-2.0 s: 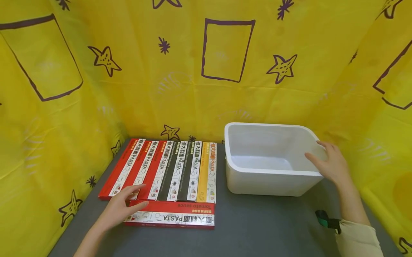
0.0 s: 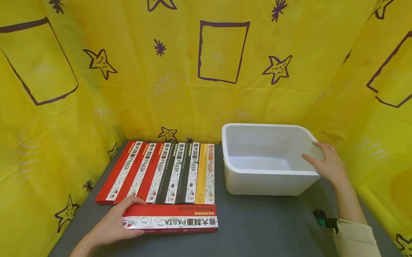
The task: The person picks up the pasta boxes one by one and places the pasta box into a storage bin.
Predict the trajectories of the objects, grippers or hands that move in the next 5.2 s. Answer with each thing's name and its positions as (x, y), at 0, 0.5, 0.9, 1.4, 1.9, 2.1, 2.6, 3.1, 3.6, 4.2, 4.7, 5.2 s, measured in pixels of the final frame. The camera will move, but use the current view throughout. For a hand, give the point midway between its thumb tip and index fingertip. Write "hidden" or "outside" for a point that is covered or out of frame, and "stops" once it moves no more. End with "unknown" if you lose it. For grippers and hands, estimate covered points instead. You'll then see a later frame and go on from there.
red pasta box: (171, 218) (171, 210) (176, 192) (181, 177) (205, 148) (217, 143) (241, 136) (254, 144) (260, 153) (262, 157) (263, 163) hidden
left hand: (141, 219) (139, 211) (142, 195) (146, 180) (170, 153) (183, 145) (212, 133) (235, 136) (251, 140) (261, 150) (263, 156) (261, 150)

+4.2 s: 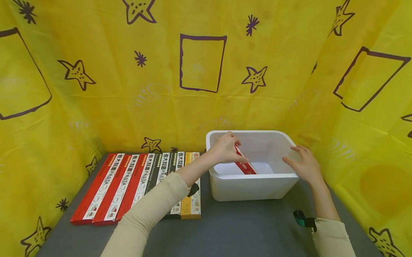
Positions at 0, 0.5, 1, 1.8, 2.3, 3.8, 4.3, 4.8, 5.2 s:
red pasta box: (244, 162) (246, 167) hidden hidden (228, 173) stops
left hand: (243, 155) (245, 161) (243, 155) (199, 154) (171, 169) (88, 197) (84, 204) (84, 204) (81, 205)

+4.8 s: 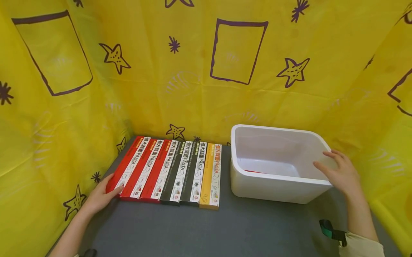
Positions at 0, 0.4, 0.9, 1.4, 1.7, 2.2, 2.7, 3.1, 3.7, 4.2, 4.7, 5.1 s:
red pasta box: (129, 165) (128, 165) (129, 164) (127, 163) (126, 160) (123, 156) (140, 146) (159, 142) (190, 133) (222, 134) (244, 140) (259, 144)
left hand: (113, 182) (110, 182) (113, 184) (109, 180) (107, 175) (103, 169) (118, 159) (134, 152) (161, 140) (193, 135) (222, 133) (242, 134)

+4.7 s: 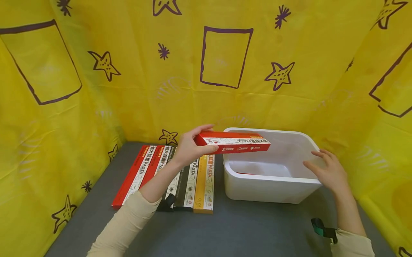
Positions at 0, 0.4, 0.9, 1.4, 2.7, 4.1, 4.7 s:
red pasta box: (234, 142) (248, 145) (254, 154) (257, 159) (261, 168) stops
left hand: (212, 136) (232, 137) (248, 141) (255, 144) (241, 137) (180, 163) (153, 174)

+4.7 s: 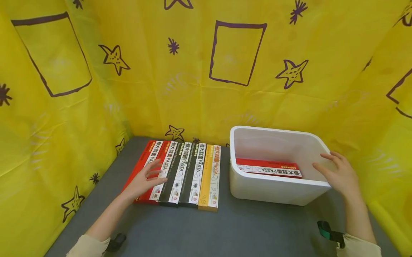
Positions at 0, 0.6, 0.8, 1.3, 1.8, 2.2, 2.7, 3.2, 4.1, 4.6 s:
left hand: (160, 169) (134, 179) (130, 184) (131, 189) (133, 189) (131, 189) (132, 189) (131, 190) (125, 179) (122, 174)

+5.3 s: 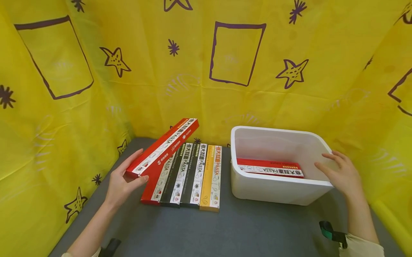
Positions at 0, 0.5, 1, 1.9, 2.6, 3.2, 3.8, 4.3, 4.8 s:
red pasta box: (163, 148) (193, 141) (226, 144) (255, 162) (256, 163) (266, 166) (272, 174) stops
left hand: (140, 164) (167, 152) (199, 151) (235, 153) (249, 158) (261, 158) (263, 155) (249, 150) (222, 150)

